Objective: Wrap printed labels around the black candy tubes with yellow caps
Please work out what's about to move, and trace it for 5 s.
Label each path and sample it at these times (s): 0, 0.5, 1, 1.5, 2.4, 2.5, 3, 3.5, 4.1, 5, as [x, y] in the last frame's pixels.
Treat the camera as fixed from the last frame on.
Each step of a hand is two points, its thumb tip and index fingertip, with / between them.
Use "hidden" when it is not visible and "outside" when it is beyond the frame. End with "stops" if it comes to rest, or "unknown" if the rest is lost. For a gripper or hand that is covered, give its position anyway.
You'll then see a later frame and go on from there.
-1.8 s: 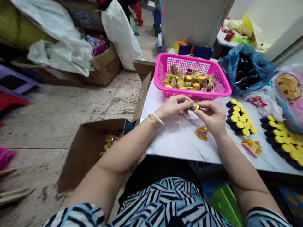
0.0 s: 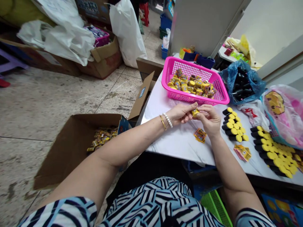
labelled black candy tube with yellow cap: [195, 113] [213, 87] hidden hidden hidden hidden hidden hidden hidden hidden
black candy tube with yellow cap: hidden hidden [229, 110] [215, 124] hidden hidden hidden [211, 122] [210, 112] [209, 113]
yellow printed label sleeve: hidden hidden hidden [202, 135] [207, 110] [206, 110] [203, 112] [199, 110] [200, 109] [202, 110]
left hand: [198, 101]/[194, 114] [200, 102]/[197, 111] [201, 133]/[202, 134] [202, 133]/[202, 134] [200, 104]/[196, 109] [202, 105]/[198, 111] [205, 111]/[202, 112] [202, 108]/[197, 110] [200, 107]/[196, 108] [204, 107]/[200, 111]
right hand: [196, 116]/[199, 110] [227, 89]/[233, 80] [228, 110]/[229, 106] [213, 126]/[213, 118] [212, 105]/[206, 114] [211, 107]/[206, 115] [207, 112]/[203, 119] [208, 122]/[207, 119] [212, 116]/[214, 109] [209, 115]/[214, 111]

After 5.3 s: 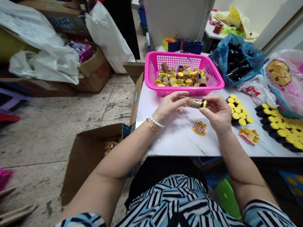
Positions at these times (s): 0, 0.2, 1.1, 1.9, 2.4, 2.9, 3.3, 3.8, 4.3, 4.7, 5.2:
black candy tube with yellow cap: [198, 103] [192, 106] [192, 114] [192, 110] [200, 76] hidden hidden hidden hidden hidden hidden
yellow printed label sleeve: [195, 103] [190, 105] [189, 113] [190, 109] [199, 75] hidden hidden hidden hidden hidden hidden
black candy tube with yellow cap: hidden hidden hidden hidden hidden [228, 99] [224, 110] [212, 120] hidden hidden hidden
yellow printed label sleeve: hidden hidden hidden hidden hidden [201, 129] [201, 128] [202, 113] [200, 110] [195, 111] [195, 109]
left hand: [191, 100]/[190, 95] [194, 111]/[194, 105] [195, 114]/[192, 114] [193, 100]/[193, 110] [194, 101]/[189, 109] [201, 127]/[200, 126] [201, 126]/[202, 124] [198, 112]/[196, 112] [192, 102]/[192, 109] [196, 107]/[193, 108] [199, 110]/[194, 111]
right hand: [199, 109]/[205, 99] [194, 114]/[199, 102] [195, 119]/[194, 109] [195, 111]/[196, 105] [201, 77]/[204, 71] [227, 95]/[231, 95] [223, 108]/[225, 104] [213, 118]/[211, 116] [207, 106]/[203, 111] [199, 112]/[197, 115] [197, 112]/[196, 115]

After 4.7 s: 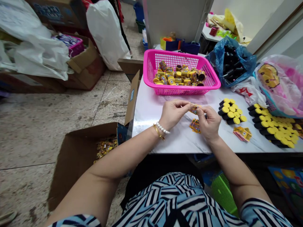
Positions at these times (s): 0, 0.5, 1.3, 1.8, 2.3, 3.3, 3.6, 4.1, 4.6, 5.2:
black candy tube with yellow cap: hidden hidden [208, 109] [201, 109] [194, 103] [193, 111] [195, 106] [194, 109] [195, 110] [193, 109]
yellow printed label sleeve: [194, 108] [195, 107] [194, 108] [192, 108] [187, 101] [189, 109] [192, 103] [191, 107] [193, 110] [193, 107]
right hand: [198, 110]/[196, 113] [195, 110]/[194, 113] [212, 111]/[212, 103] [201, 113]/[205, 106] [194, 111]/[199, 99] [194, 113]/[191, 105] [197, 109]/[197, 101] [197, 111]/[196, 105] [196, 116]/[195, 107] [196, 117]/[195, 115]

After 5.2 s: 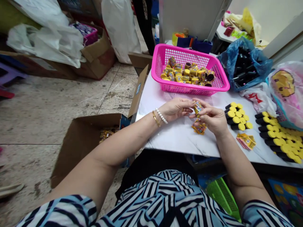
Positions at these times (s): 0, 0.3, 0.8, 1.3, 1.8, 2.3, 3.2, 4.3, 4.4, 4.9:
black candy tube with yellow cap: [198, 109] [198, 105] [195, 105] [195, 112] [193, 110] [194, 113] [195, 105] [199, 100] [207, 81] hidden
yellow printed label sleeve: [197, 107] [197, 105] [193, 104] [193, 111] [193, 108] [194, 110] [194, 105] [197, 100] [206, 80] hidden
left hand: [198, 104]/[197, 106] [198, 103]/[192, 105] [200, 111]/[196, 102] [202, 104]/[195, 110] [199, 99]/[195, 111] [202, 107]/[194, 115] [199, 109]/[197, 101] [191, 102]/[189, 101] [191, 103]/[187, 101] [195, 111]/[194, 113]
right hand: [199, 118]/[199, 115] [199, 108]/[201, 102] [199, 108]/[199, 105] [198, 112]/[197, 107] [196, 114]/[197, 110] [198, 116]/[200, 113] [202, 107]/[203, 100] [200, 100]/[201, 95] [204, 85]/[207, 78] [227, 103]/[228, 102]

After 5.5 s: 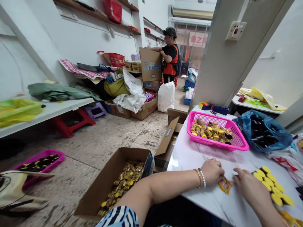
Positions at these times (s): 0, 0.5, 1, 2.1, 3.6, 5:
black candy tube with yellow cap: hidden [242, 174] [242, 174] hidden [227, 164] [229, 162]
yellow printed label sleeve: [224, 183] [228, 167] [228, 169] [223, 164] [219, 159] [223, 160]
left hand: [224, 179]/[222, 176] [223, 165]/[224, 166] [223, 166]/[224, 167] [223, 163]/[221, 163] [219, 158]/[219, 159] [223, 160]/[222, 154]
right hand: [236, 172]/[234, 170] [231, 173]/[228, 172] [227, 170]/[226, 170] [228, 169]/[229, 167] [232, 167]/[233, 162] [227, 164]/[231, 159]

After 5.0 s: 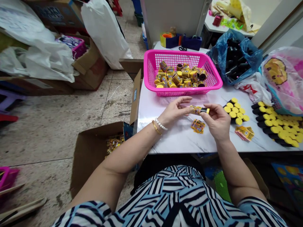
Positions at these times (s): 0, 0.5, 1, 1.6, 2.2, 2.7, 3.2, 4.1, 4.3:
black candy tube with yellow cap: [202, 110] [191, 110] [191, 109] [193, 116] [192, 117] [195, 113] [202, 114] [184, 109] [184, 109]
yellow printed label sleeve: [196, 110] [189, 110] [187, 108] [191, 115] [192, 116] [194, 111] [196, 110] [193, 114] [193, 111]
left hand: [195, 110]/[194, 103] [194, 108]/[193, 106] [196, 111]/[193, 109] [196, 106]/[194, 115] [197, 107]/[193, 116] [194, 105]/[192, 115] [197, 105]/[196, 113] [196, 106]/[194, 115] [193, 104]/[193, 113]
right hand: [200, 114]/[204, 106] [193, 113]/[193, 104] [192, 116]/[194, 108] [196, 118]/[196, 111] [195, 118]/[196, 113] [196, 118]/[197, 114] [200, 115]/[197, 111] [193, 114]/[194, 110] [193, 116]/[193, 106]

